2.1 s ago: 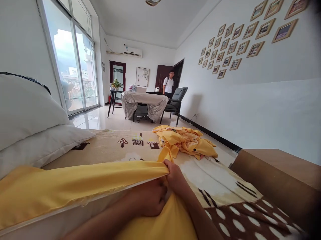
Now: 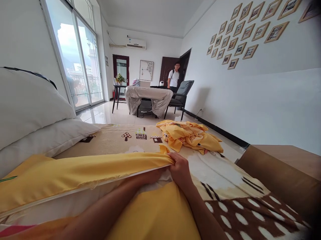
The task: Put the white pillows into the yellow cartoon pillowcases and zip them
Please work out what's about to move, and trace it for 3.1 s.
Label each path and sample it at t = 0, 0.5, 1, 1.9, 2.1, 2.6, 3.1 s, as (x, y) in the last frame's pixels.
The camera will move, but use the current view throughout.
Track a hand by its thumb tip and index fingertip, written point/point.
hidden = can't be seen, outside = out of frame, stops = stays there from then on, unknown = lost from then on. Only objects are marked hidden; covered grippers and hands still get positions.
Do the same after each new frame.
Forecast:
white pillow: (80, 201) (81, 201) (84, 203) (91, 206) (89, 210) (86, 211) (86, 211)

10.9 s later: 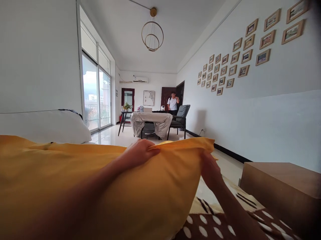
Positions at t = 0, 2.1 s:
yellow cartoon pillowcase: (105, 190) (111, 186)
left hand: (161, 150)/(149, 158) (137, 135)/(131, 144)
right hand: (199, 151)/(193, 150) (181, 174)/(177, 177)

